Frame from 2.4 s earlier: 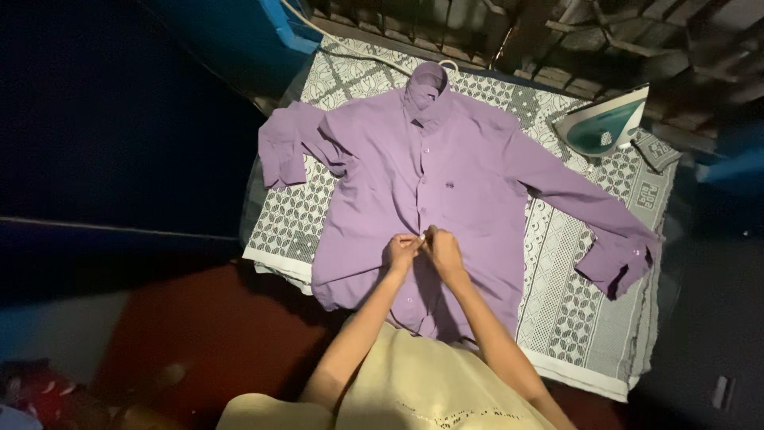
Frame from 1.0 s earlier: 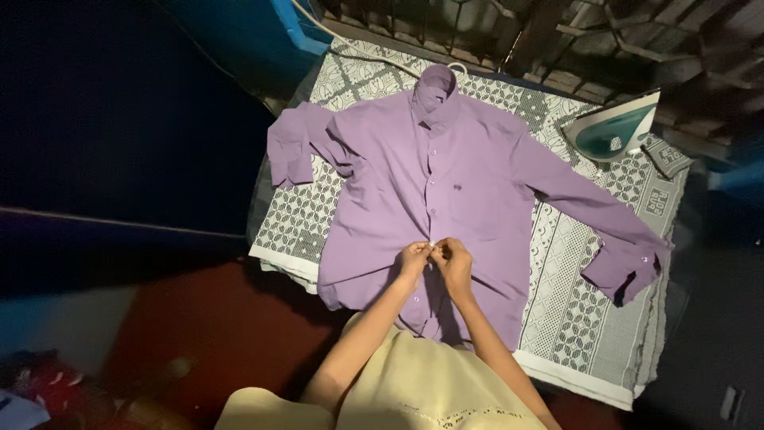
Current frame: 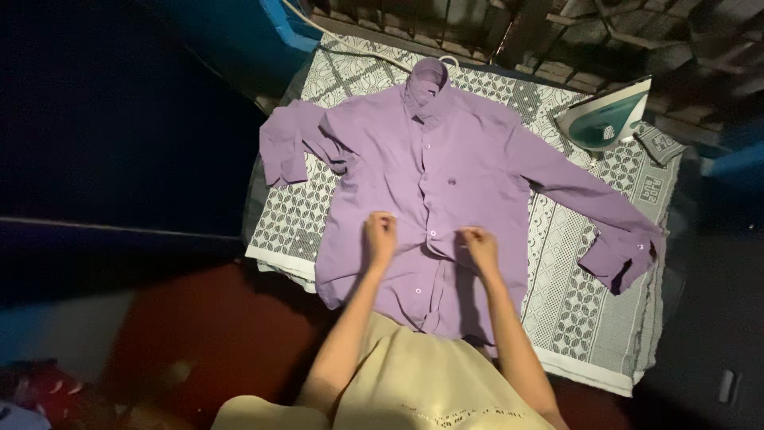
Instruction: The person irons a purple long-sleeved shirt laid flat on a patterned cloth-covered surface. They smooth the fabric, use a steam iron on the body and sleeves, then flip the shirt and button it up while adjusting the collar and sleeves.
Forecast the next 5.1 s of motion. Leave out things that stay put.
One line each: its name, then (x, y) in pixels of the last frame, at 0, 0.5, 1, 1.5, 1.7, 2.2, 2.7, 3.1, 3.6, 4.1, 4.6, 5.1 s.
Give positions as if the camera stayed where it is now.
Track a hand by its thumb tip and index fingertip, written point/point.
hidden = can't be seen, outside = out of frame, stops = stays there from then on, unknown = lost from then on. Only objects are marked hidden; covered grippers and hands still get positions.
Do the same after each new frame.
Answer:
purple long-sleeved shirt: (426, 203) (426, 201) (436, 175) (432, 184) (430, 184) (432, 188) (432, 192) (430, 194) (430, 195) (430, 193) (426, 197) (428, 199)
left hand: (393, 220)/(389, 219) (350, 198)/(339, 201) (339, 122)/(335, 126) (400, 274)/(396, 251) (397, 278)/(393, 261) (388, 278)/(386, 280) (412, 265)/(411, 263) (416, 261)/(419, 262) (420, 225)/(422, 216) (427, 226)/(424, 224) stops
right hand: (465, 230)/(461, 230) (503, 216)/(528, 209) (535, 138)/(546, 138) (448, 273)/(467, 249) (452, 278)/(465, 259) (462, 296)/(463, 291) (441, 270)/(452, 266) (429, 277)/(434, 275) (428, 230)/(434, 229) (437, 228)/(435, 224) (438, 232)/(442, 232) (434, 237)/(433, 236)

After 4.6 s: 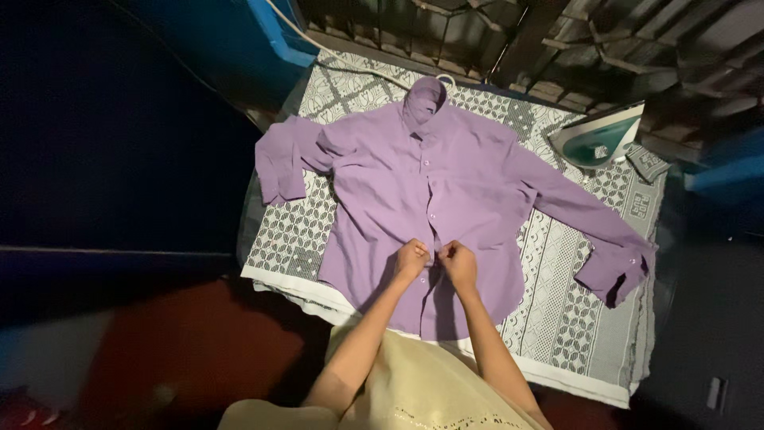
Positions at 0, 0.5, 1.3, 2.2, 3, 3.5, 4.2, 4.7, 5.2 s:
right hand: (442, 251)/(445, 252) (437, 256)/(436, 256) (431, 254)/(430, 256) (434, 253)/(433, 254) (437, 251)/(433, 253) (442, 248)/(437, 248) stops

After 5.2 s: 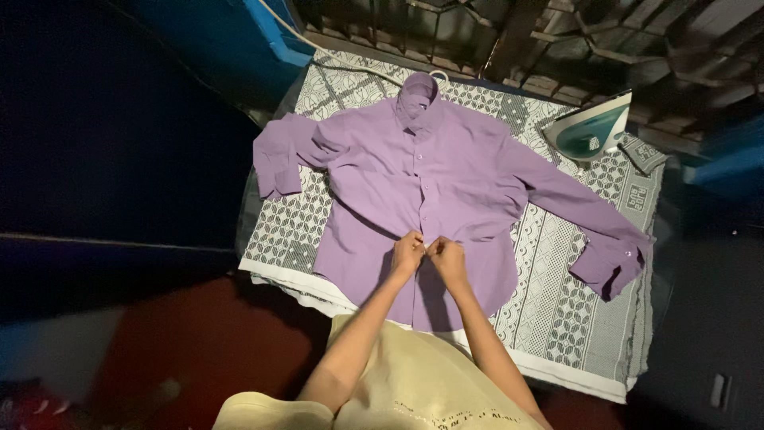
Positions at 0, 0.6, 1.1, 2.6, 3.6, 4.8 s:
left hand: (422, 244)/(421, 238) (423, 239)/(420, 236) (424, 238)/(426, 244) (331, 256)/(309, 250) (420, 253)/(422, 248) (424, 281)/(422, 279)
right hand: (433, 247)/(434, 248) (425, 246)/(434, 243) (424, 245)/(432, 245) (482, 278)/(509, 269) (425, 262)/(436, 253) (429, 282)/(434, 281)

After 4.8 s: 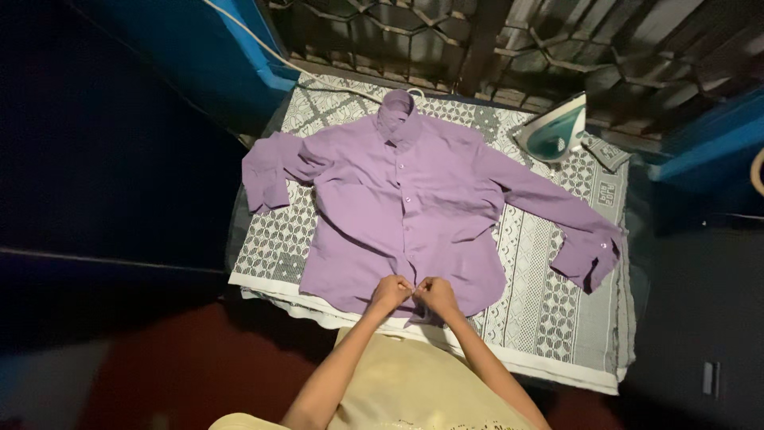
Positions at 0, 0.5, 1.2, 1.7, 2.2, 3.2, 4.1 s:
left hand: (411, 291)/(410, 289) (413, 290)/(411, 287) (415, 289)/(412, 286) (413, 288)/(411, 285) (413, 283)/(412, 282) (415, 281)/(413, 277) (417, 277)/(413, 274)
right hand: (416, 292)/(421, 291) (419, 289)/(426, 290) (420, 291)/(423, 290) (420, 287)/(421, 287) (421, 286)/(423, 288) (421, 283)/(424, 284) (427, 282)/(429, 278)

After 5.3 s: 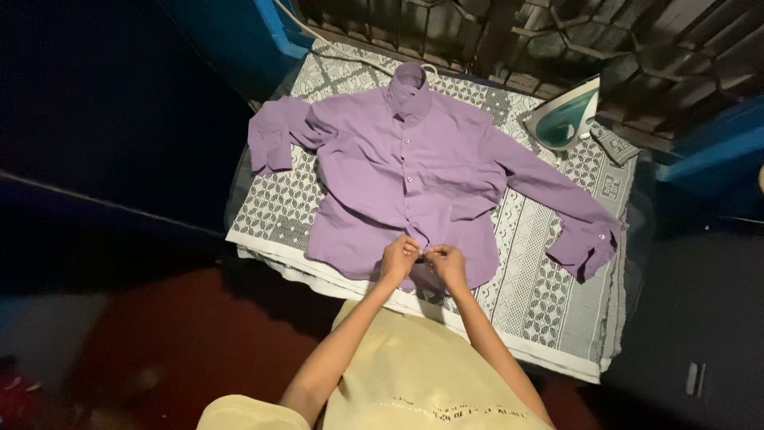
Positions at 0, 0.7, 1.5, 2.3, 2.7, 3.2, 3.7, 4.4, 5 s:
left hand: (418, 253)/(415, 247) (419, 250)/(415, 245) (417, 252)/(418, 248) (414, 254)/(416, 250) (415, 249)/(415, 245) (419, 244)/(416, 240) (423, 241)/(423, 238) (345, 237)/(312, 234) (309, 254)/(310, 252)
right hand: (429, 254)/(429, 255) (429, 257)/(426, 259) (427, 258)/(427, 257) (425, 260)/(430, 263) (422, 252)/(426, 249) (426, 248)/(430, 247) (435, 245)/(435, 242) (483, 259)/(507, 256) (497, 270)/(494, 271)

